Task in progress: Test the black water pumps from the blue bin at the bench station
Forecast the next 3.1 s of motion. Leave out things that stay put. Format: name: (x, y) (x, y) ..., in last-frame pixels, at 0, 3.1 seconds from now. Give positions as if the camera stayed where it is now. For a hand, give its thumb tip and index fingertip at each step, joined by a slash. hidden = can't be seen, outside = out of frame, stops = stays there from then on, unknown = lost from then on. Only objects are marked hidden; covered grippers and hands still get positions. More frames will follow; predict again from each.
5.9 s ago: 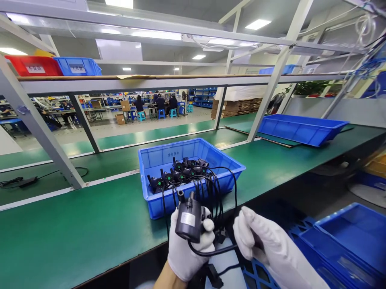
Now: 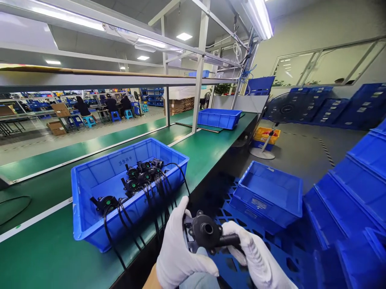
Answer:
right hand: (234, 229)/(219, 250) outside

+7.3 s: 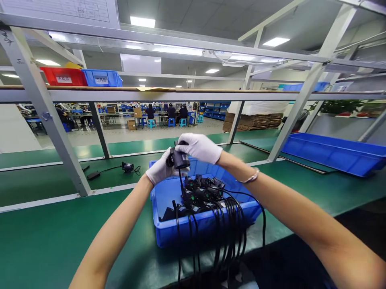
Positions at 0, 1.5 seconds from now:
black water pump with cord: (179, 157) outside
left hand: (172, 144)/(184, 155) outside/(235, 264)
right hand: (176, 148)/(178, 148) outside

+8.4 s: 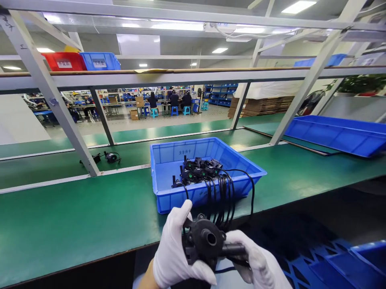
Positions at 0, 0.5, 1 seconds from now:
black water pump with cord: (206, 240) (203, 237) (201, 230)
left hand: (216, 279)/(187, 202) (205, 277)/(181, 197) (198, 277)/(182, 193)

